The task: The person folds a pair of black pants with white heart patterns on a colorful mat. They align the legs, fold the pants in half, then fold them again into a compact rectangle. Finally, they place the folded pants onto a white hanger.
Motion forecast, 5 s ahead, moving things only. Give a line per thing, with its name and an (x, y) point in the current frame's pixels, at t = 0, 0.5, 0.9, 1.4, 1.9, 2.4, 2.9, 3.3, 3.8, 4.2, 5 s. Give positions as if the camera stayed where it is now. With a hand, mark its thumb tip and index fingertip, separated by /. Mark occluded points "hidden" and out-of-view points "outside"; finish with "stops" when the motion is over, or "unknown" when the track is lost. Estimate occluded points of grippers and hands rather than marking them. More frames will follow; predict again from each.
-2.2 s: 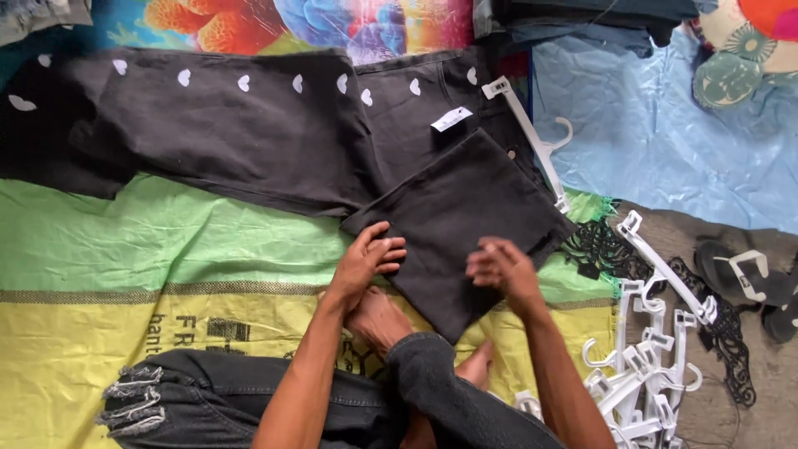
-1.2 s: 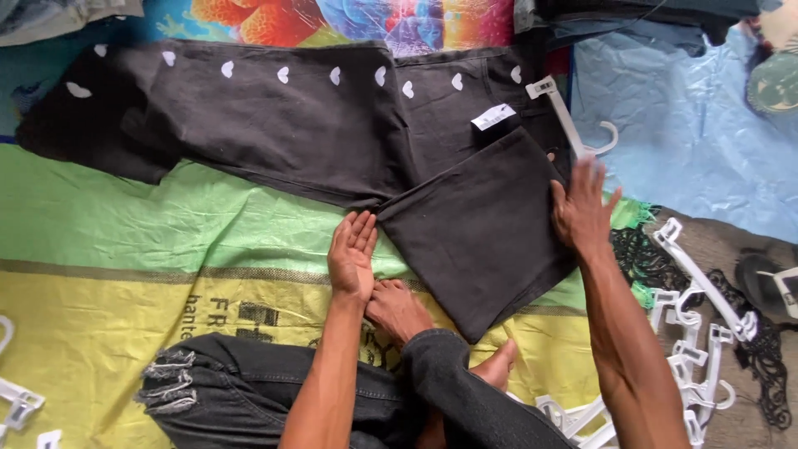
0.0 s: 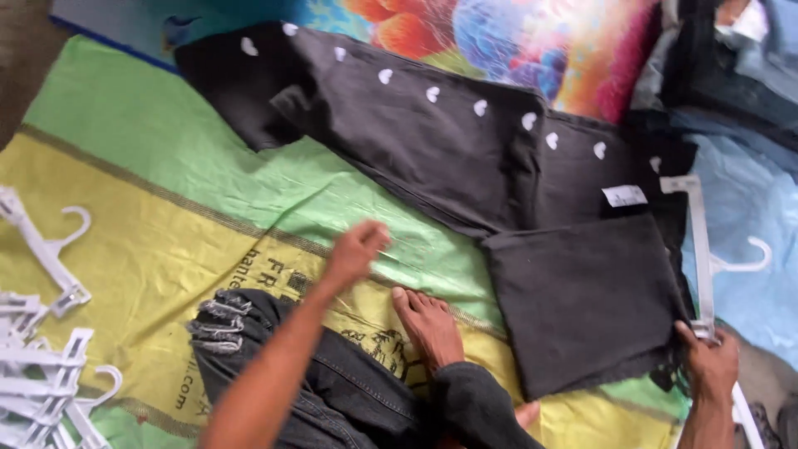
black pants with white hearts: (499, 187) (493, 183) (489, 187) (465, 237) (444, 254) (449, 243) (450, 240) (490, 256) (515, 253) (515, 245) (511, 246)
left hand: (384, 231)/(390, 235) (255, 134)/(261, 150) (213, 145)/(212, 148) (116, 240)/(97, 244) (125, 318)/(114, 328) (117, 295)/(118, 295) (98, 229)/(92, 230) (285, 210)/(281, 201) (393, 265)/(393, 250) (290, 214)/(284, 214) (284, 201)/(282, 197)
right hand: (396, 291)/(400, 289) (391, 289)/(395, 294) (389, 290)/(399, 290) (403, 315)/(398, 296) (526, 226)/(528, 205) (570, 185)/(591, 165) (406, 280)/(397, 258) (399, 261)/(389, 245) (431, 239)/(430, 222) (431, 184)/(436, 179) (449, 239)/(454, 241)

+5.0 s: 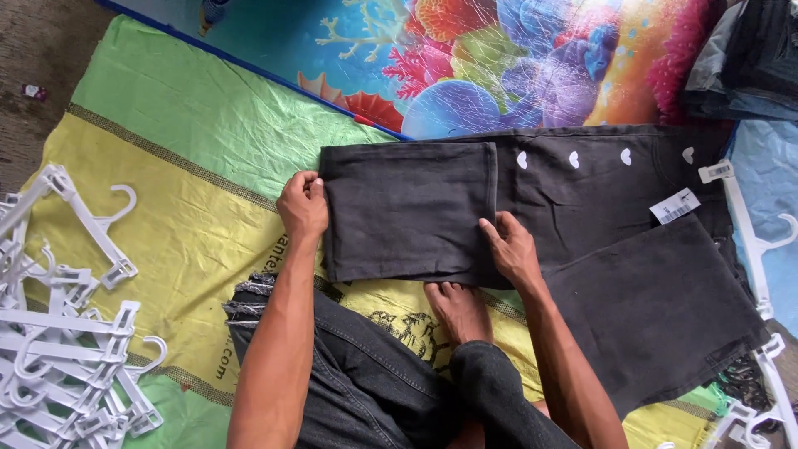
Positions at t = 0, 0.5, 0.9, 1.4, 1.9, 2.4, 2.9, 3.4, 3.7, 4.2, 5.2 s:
black pants with white hearts: (549, 231) (554, 233) (550, 233) (549, 229) (556, 233) (549, 239) (549, 239) (544, 242) (539, 244) (604, 252) (597, 258)
left hand: (319, 181)/(317, 177) (365, 182)/(348, 152) (322, 172)/(296, 156) (344, 239)/(331, 259) (332, 200)/(314, 192) (371, 175)/(357, 148) (326, 173)/(299, 156) (337, 214)/(327, 210) (347, 204)/(334, 202) (590, 174)/(567, 172) (707, 244)/(716, 224)
right hand: (484, 222)/(488, 224) (483, 216)/(486, 218) (477, 217)/(485, 220) (473, 220)/(485, 218) (504, 247)/(504, 219) (458, 209)/(472, 176) (471, 219)/(487, 188) (480, 284)/(478, 255) (467, 294)/(477, 262) (486, 298)/(485, 282) (510, 298)/(501, 304)

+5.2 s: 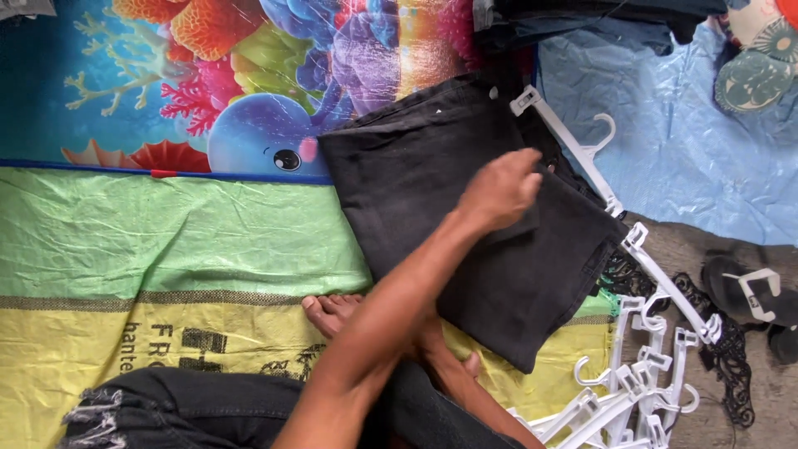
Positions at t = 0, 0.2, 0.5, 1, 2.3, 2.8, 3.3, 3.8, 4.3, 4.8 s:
black pants with white hearts: (480, 212) (478, 214) (474, 216) (477, 218) (476, 217) (478, 217) (438, 198) (342, 145) (337, 139) (313, 147)
white plastic clip hanger: (576, 151) (576, 151) (576, 151) (576, 151) (576, 151) (576, 151) (555, 167) (464, 164) (460, 157) (425, 185)
left hand: (538, 177)/(541, 154) (428, 143)/(436, 133) (362, 151)/(355, 121) (433, 263)/(433, 227) (364, 262)/(362, 265) (394, 272)/(376, 273) (357, 204)/(346, 206) (224, 108)/(207, 107) (266, 267)/(250, 286) (167, 247)/(168, 254)
right hand: (407, 288)/(402, 297) (396, 284)/(394, 298) (381, 294)/(387, 311) (392, 301)/(388, 328) (403, 296)/(402, 265) (416, 282)/(409, 263) (491, 244)/(504, 233) (498, 236)/(507, 241) (443, 229)/(453, 231) (397, 242)/(408, 245)

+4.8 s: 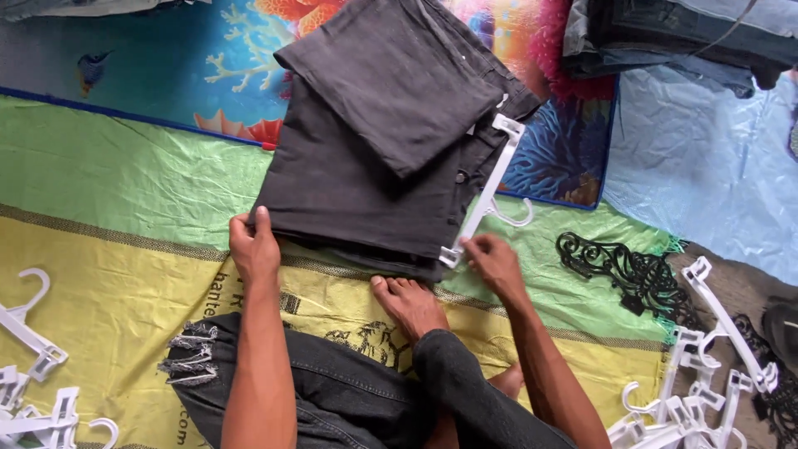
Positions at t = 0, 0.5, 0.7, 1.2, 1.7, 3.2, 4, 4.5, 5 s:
black pants with white hearts: (393, 143) (381, 147) (356, 159) (352, 160) (355, 154) (357, 162) (371, 165) stops
white plastic clip hanger: (490, 191) (474, 203) (440, 237) (423, 250) (420, 253) (418, 258) (437, 249) stops
left hand: (262, 210)/(259, 218) (259, 217)/(251, 227) (216, 196)/(204, 207) (396, 221)/(393, 199) (414, 190)/(415, 193) (377, 232)/(374, 208) (367, 241)/(366, 218) (386, 234)/(384, 210) (384, 226)/(388, 216)
right hand: (460, 238)/(467, 245) (444, 249)/(446, 256) (408, 282)/(404, 286) (446, 230)/(457, 229) (445, 212)/(437, 216) (436, 195)/(439, 197) (438, 259)/(433, 226) (432, 275)/(439, 273) (395, 256)/(389, 248)

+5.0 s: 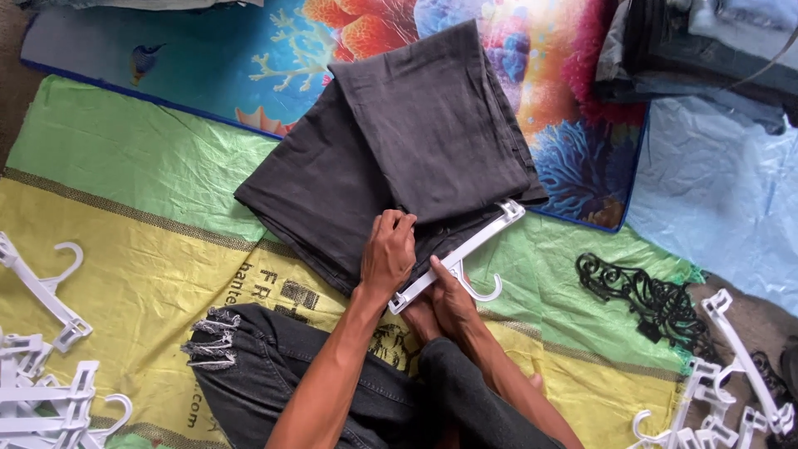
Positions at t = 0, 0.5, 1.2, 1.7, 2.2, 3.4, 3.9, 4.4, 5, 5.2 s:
black pants with white hearts: (399, 168) (400, 163) (401, 165) (412, 169) (473, 202) (461, 217) (464, 215) (456, 214) (396, 227) (391, 211)
white plastic clip hanger: (456, 256) (458, 256) (464, 249) (483, 241) (570, 239) (559, 244) (564, 243) (587, 237) (538, 232) (536, 213)
left hand: (410, 230)/(414, 221) (427, 242)/(432, 234) (429, 252)/(438, 242) (424, 244)/(430, 236) (398, 142)/(378, 138) (402, 99)/(400, 96) (379, 184)/(361, 188) (340, 184)/(332, 172) (250, 223)/(245, 207) (238, 220)/(236, 202)
right hand: (418, 260)/(413, 251) (418, 259)/(416, 248) (435, 231)/(440, 244) (457, 222)/(462, 228) (538, 237)/(543, 231) (527, 243)/(529, 242) (532, 239)/(528, 248) (551, 247)/(547, 246) (506, 252)/(512, 237) (533, 260)/(502, 226)

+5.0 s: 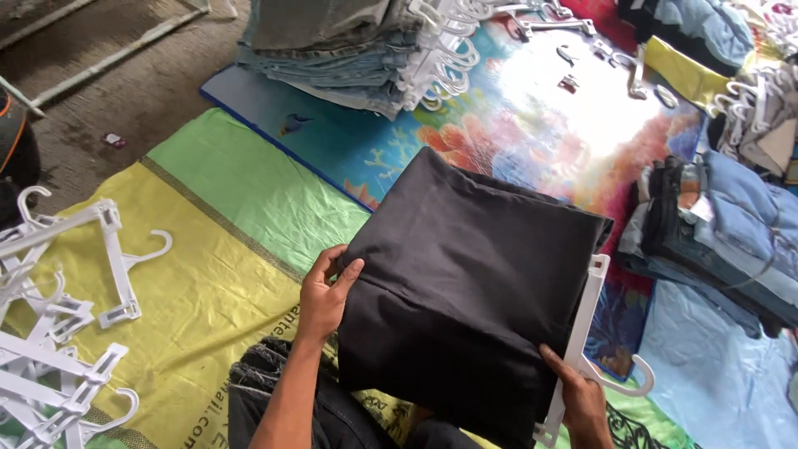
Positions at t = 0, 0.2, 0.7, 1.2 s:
black pants with white hearts: (464, 306) (458, 293) (463, 79) outside
white plastic clip hanger: (575, 349) (568, 335) (598, 165) outside
left hand: (359, 263)/(352, 250) (353, 257)/(344, 244) (290, 38)/(263, 9) outside
right hand: (545, 358)/(549, 348) (557, 377)/(537, 337) (556, 205)/(545, 190) outside

